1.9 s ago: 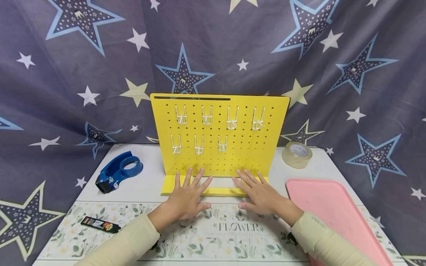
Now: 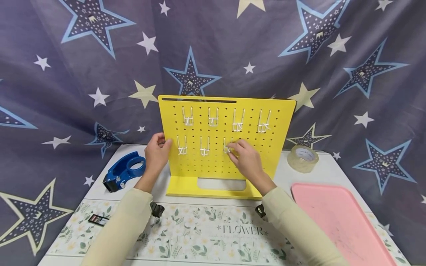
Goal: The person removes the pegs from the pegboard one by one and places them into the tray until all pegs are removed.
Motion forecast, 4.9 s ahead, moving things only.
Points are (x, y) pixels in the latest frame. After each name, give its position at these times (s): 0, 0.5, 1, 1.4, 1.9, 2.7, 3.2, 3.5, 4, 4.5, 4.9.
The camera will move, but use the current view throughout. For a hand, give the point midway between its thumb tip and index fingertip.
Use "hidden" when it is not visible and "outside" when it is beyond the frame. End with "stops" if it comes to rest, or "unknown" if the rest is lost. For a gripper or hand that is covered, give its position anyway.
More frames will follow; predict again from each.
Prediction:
white wire peg hook: (227, 147) (227, 147) (226, 147) (227, 148) (237, 152) (289, 175) (303, 191) (303, 195) stops
right hand: (223, 149) (223, 147) (223, 147) (223, 147) (233, 153) (284, 175) (298, 188) (298, 194) (298, 195) (303, 187) (296, 173)

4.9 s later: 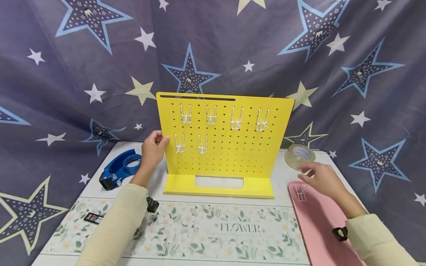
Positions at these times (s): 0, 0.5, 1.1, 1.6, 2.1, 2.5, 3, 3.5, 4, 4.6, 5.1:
white wire peg hook: (202, 147) (202, 147) (202, 147) (202, 147) (202, 146) (202, 146) (202, 146) (211, 148) (236, 151) (275, 159) (309, 165)
right hand: (294, 171) (257, 157) (214, 153) (199, 149) (198, 148) (198, 147) (198, 148) (207, 149) (231, 153) (270, 161) (303, 166)

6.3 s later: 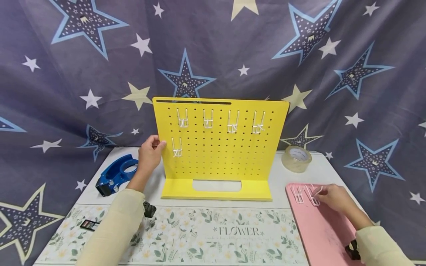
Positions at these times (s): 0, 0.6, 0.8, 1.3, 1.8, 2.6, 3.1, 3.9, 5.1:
right hand: (308, 197) (309, 197) (309, 197) (316, 187) (306, 174) (260, 164) (224, 160) (180, 153) (171, 150)

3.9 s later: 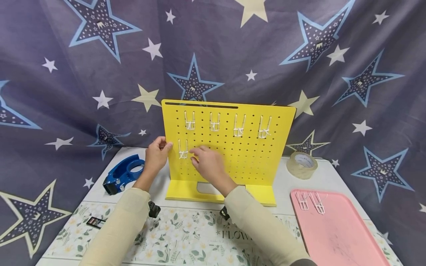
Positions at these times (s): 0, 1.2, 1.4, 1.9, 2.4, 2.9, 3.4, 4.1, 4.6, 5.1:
white wire peg hook: (183, 151) (182, 151) (183, 151) (182, 152) (196, 156) (222, 162) (254, 172) (308, 175) (334, 187) (332, 203)
right hand: (187, 155) (178, 151) (178, 151) (179, 152) (192, 158) (218, 165) (251, 174) (304, 175) (329, 187) (327, 202)

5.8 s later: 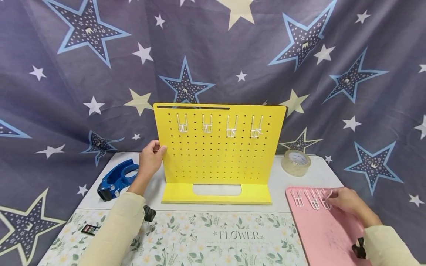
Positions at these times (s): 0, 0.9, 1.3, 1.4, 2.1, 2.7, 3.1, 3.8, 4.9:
white wire peg hook: (256, 129) (256, 129) (256, 129) (256, 129) (256, 129) (255, 129) (257, 129) (283, 138) (338, 182)
right hand: (320, 199) (321, 174) (295, 153) (286, 148) (255, 132) (251, 131) (253, 130) (280, 138) (333, 182)

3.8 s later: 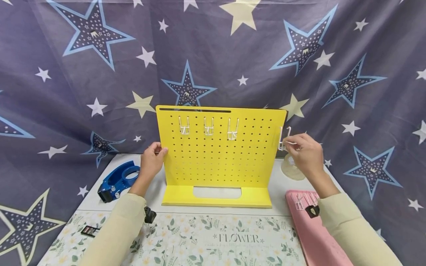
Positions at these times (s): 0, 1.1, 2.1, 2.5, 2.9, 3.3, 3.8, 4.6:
white wire peg hook: (284, 141) (337, 185) (336, 206) stops
right hand: (281, 141) (333, 186) (332, 206) (333, 205) (339, 193) (322, 178) (288, 162) (244, 137)

